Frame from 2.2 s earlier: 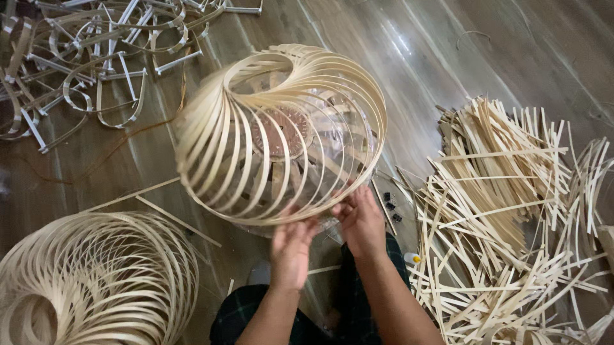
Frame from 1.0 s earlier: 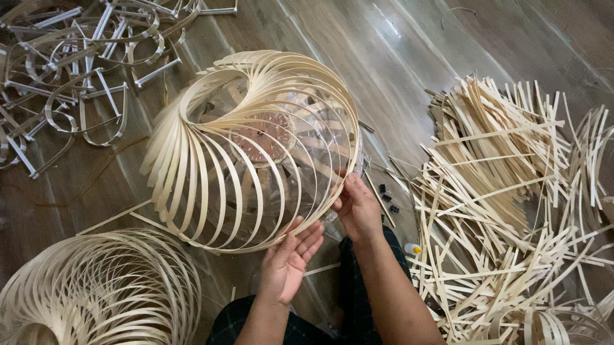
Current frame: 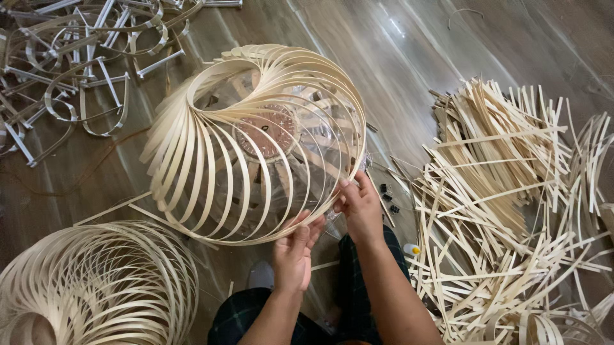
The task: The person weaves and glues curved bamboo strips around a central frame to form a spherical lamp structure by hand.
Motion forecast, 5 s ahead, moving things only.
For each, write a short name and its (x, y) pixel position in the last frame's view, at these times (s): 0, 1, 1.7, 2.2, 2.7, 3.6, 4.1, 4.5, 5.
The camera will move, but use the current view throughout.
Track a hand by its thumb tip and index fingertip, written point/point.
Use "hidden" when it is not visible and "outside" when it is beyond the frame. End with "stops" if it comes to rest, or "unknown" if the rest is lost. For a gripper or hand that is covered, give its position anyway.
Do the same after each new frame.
left hand: (303, 226)/(308, 213) (309, 226)/(312, 215) (303, 227)/(306, 215) (310, 224)/(305, 214) (303, 220)/(293, 217) (300, 218)/(293, 217) (295, 222)/(291, 217) (289, 225)/(289, 220) (290, 224)/(288, 221)
right hand: (343, 179)/(341, 171) (332, 201)/(332, 194) (340, 184)/(359, 165) (335, 184)/(353, 164) (327, 193)/(348, 170) (309, 218)/(303, 205) (309, 219)/(298, 208) (311, 221)/(302, 205) (323, 213)/(316, 198)

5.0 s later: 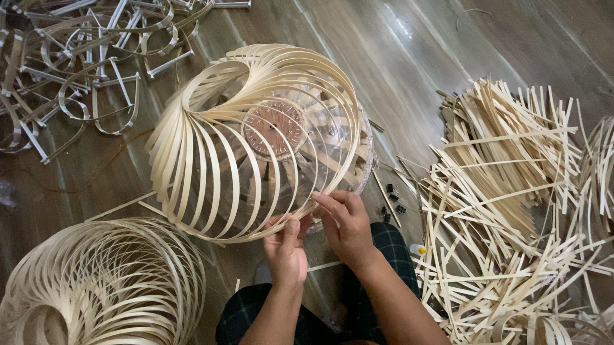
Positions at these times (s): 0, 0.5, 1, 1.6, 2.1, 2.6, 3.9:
left hand: (293, 219)/(290, 217) (292, 221)/(288, 216) (294, 219)/(291, 217) (301, 228)/(300, 223) (306, 227)/(307, 223) (304, 232)/(302, 228) (306, 245)/(296, 234)
right hand: (325, 208)/(317, 192) (319, 210)/(316, 192) (363, 210)/(366, 190) (409, 263)/(439, 257) (409, 255)/(415, 247) (333, 215)/(326, 205) (324, 225)/(320, 217)

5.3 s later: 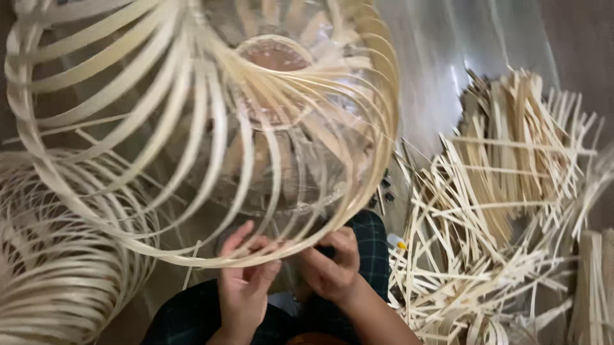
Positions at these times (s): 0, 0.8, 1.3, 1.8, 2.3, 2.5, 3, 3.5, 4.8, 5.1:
spiral bamboo lampshade frame: (203, 101) (240, 102) (230, 122) (266, 116) (236, 109) (211, 105) (207, 123) (220, 115) (194, 146) (201, 138)
thin white binding strip: hidden hidden hidden hidden (412, 177) (406, 203) (263, 263) (264, 236) (237, 284) (251, 289)
left hand: (273, 260)/(250, 227) (262, 253)/(251, 236) (242, 266)/(234, 255) (253, 265)/(247, 245) (254, 252)/(257, 236) (251, 247)/(255, 233) (248, 251)/(254, 235) (278, 239)/(277, 222) (211, 287)/(260, 234) (219, 274)/(262, 245)
right hand: (306, 247)/(304, 248) (347, 200)/(349, 198) (334, 171)/(336, 167) (337, 177)/(341, 169) (422, 200)/(444, 187) (421, 238)/(422, 225) (302, 284)/(299, 272) (300, 235)/(299, 236) (254, 312)/(228, 301) (286, 337)/(260, 313)

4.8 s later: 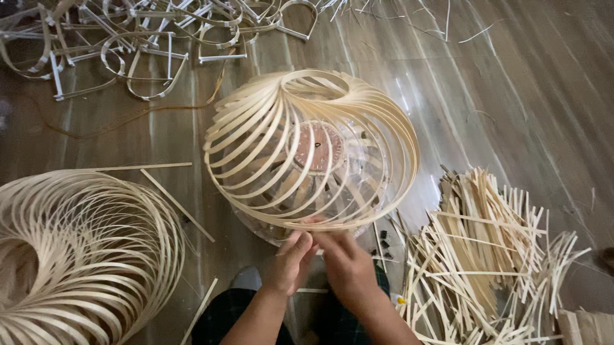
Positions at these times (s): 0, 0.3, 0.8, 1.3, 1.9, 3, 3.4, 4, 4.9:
thin white binding strip: (315, 235) (323, 239) (320, 229) (317, 227) (316, 231) (325, 234) (334, 233) (330, 234) (335, 236)
left hand: (303, 231)/(322, 217) (304, 229)/(323, 223) (309, 229)/(321, 224) (314, 231)/(324, 226) (319, 236)/(326, 230) (319, 239)/(325, 233) (315, 241)/(320, 233) (313, 238)/(318, 233) (324, 238)/(320, 233)
right hand: (325, 252)/(317, 235) (345, 268)/(335, 244) (338, 241)/(328, 225) (336, 239)/(324, 226) (331, 243)/(316, 231) (341, 239)/(334, 229) (354, 240)/(347, 230) (348, 239)/(342, 229) (349, 234)/(354, 233)

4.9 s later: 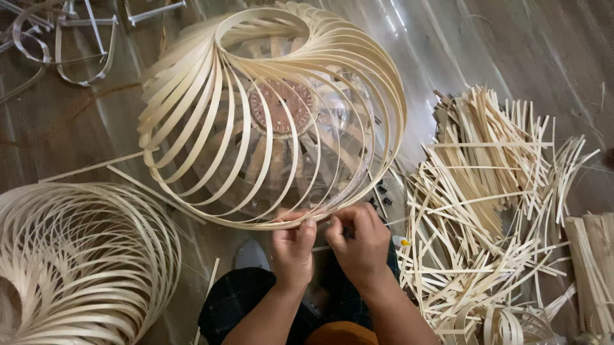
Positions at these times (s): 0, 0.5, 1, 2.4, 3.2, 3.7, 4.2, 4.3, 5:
spiral bamboo lampshade frame: (272, 116) (261, 117) (266, 121) (264, 124) (270, 119) (272, 118) (257, 118) stops
thin white binding strip: (321, 220) (326, 217) hidden (318, 213) (328, 236) (390, 273) (399, 281) (323, 219) (324, 210)
left hand: (310, 223)/(305, 218) (316, 218)/(312, 216) (311, 214)/(310, 210) (309, 215)/(308, 206) (299, 222)/(310, 204) (305, 223)/(316, 205) (300, 223)/(296, 212) stops
right hand: (335, 216)/(341, 215) (341, 213)/(345, 213) (357, 223)/(362, 217) (330, 219)/(326, 207) (332, 230)/(343, 224) (329, 247)/(319, 217) (326, 244)/(323, 225) (337, 231)/(336, 213) (335, 213)/(335, 204)

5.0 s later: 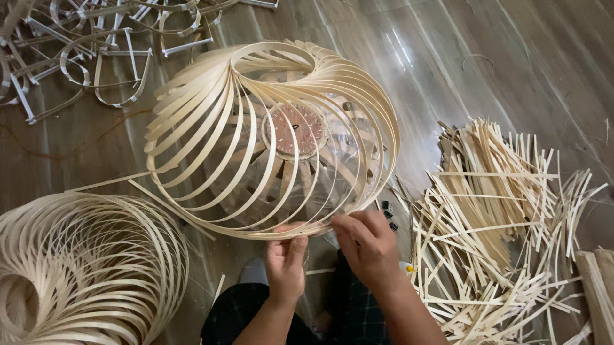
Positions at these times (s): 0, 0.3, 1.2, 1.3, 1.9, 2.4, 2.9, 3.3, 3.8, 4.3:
left hand: (301, 237)/(300, 228) (301, 236)/(298, 226) (304, 235)/(306, 226) (302, 235)/(303, 225) (296, 242)/(304, 229) (294, 255)/(296, 234) (300, 239)/(304, 228) (295, 235)/(298, 225) stops
right hand: (337, 227)/(336, 217) (333, 230)/(333, 218) (327, 232)/(326, 219) (329, 234)/(328, 219) (329, 237)/(330, 225) (329, 234)/(329, 227) (320, 234)/(319, 229) (311, 234)/(315, 228) (341, 233)/(352, 222) (329, 224)/(330, 214)

